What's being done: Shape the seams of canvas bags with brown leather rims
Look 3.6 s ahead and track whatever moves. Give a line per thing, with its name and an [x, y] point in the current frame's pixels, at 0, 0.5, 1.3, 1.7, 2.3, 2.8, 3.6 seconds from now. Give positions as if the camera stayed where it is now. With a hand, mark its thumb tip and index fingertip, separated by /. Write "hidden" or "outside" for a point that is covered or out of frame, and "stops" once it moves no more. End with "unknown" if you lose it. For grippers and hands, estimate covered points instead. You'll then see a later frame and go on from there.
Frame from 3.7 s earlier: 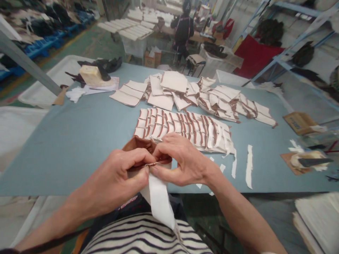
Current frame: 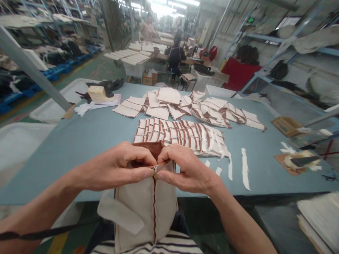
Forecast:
canvas bag with brown rim and white strip: [147, 199] [147, 200] [150, 198] [153, 193] [152, 179] [148, 161] [152, 150]
left hand: [153, 170]/[151, 178] [148, 163]/[144, 172] [144, 161]/[144, 168] unknown
right hand: [153, 174]/[160, 171] [151, 168]/[158, 169] [158, 163]/[157, 167] [160, 169]/[161, 167] [158, 157]/[160, 159] [141, 152]/[162, 151] [147, 138]/[161, 142]

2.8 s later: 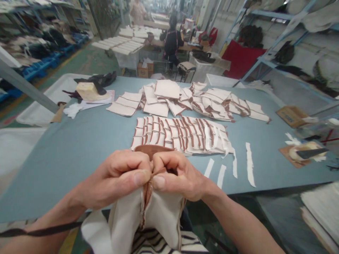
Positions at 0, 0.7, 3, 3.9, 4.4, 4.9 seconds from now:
canvas bag with brown rim and white strip: [148, 205] [152, 174] [146, 223] [158, 231] [161, 222] [148, 196]
left hand: [159, 172]/[131, 188] [139, 153]/[142, 154] [137, 186]/[148, 186] [164, 197]/[135, 206] [161, 201]/[128, 209] unknown
right hand: [137, 194]/[165, 178] [145, 162]/[164, 162] [151, 188]/[157, 190] [153, 207]/[168, 208] [146, 207]/[169, 182] [162, 170]/[174, 171]

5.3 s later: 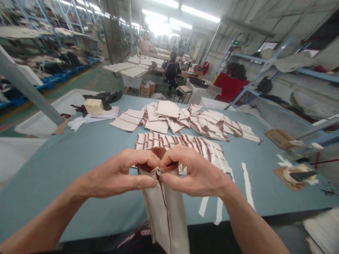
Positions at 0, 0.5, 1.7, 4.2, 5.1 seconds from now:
canvas bag with brown rim and white strip: [164, 203] [167, 210] [163, 212] hidden [170, 167]
white tape strip: hidden hidden hidden [206, 145] [190, 144]
left hand: [159, 182]/[155, 179] [160, 175]/[156, 184] [160, 184]/[155, 193] unknown
right hand: [162, 174]/[167, 180] [166, 175]/[166, 177] [161, 187]/[170, 187] [202, 144]/[204, 145] [193, 141]/[190, 147]

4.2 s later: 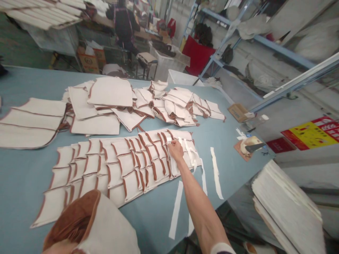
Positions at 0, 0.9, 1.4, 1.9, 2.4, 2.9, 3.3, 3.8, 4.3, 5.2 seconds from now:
white tape strip: [173, 143] [112, 229] hidden hidden hidden hidden hidden hidden hidden hidden
right hand: [168, 143]/[171, 142] [109, 239]/[119, 223] unknown

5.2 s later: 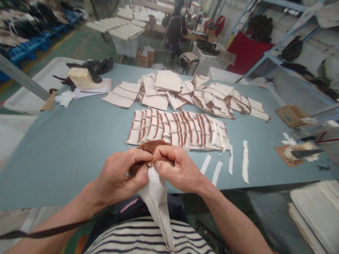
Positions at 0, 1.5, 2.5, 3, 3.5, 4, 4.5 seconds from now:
canvas bag with brown rim and white strip: [156, 194] [167, 242] [36, 190] hidden hidden hidden hidden
white tape strip: [155, 182] [168, 250] hidden hidden hidden hidden hidden
canvas bag with brown rim: [135, 127] [135, 127] [135, 127] [135, 127] [136, 125] [104, 124] [151, 150]
left hand: [141, 162]/[153, 162] [157, 213]/[141, 238] outside unknown
right hand: [159, 166]/[160, 170] [160, 227]/[166, 219] [166, 164]/[168, 173] [168, 168]/[171, 178] [163, 154]/[161, 158] [146, 140]/[146, 142] [159, 155]/[152, 154]

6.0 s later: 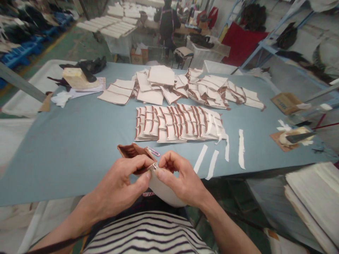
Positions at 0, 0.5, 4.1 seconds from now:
canvas bag with brown rim: [157, 179] [156, 186] hidden
left hand: [150, 170]/[156, 179] [146, 173]/[150, 183] unknown
right hand: [155, 168]/[160, 171] [147, 168]/[157, 173] unknown

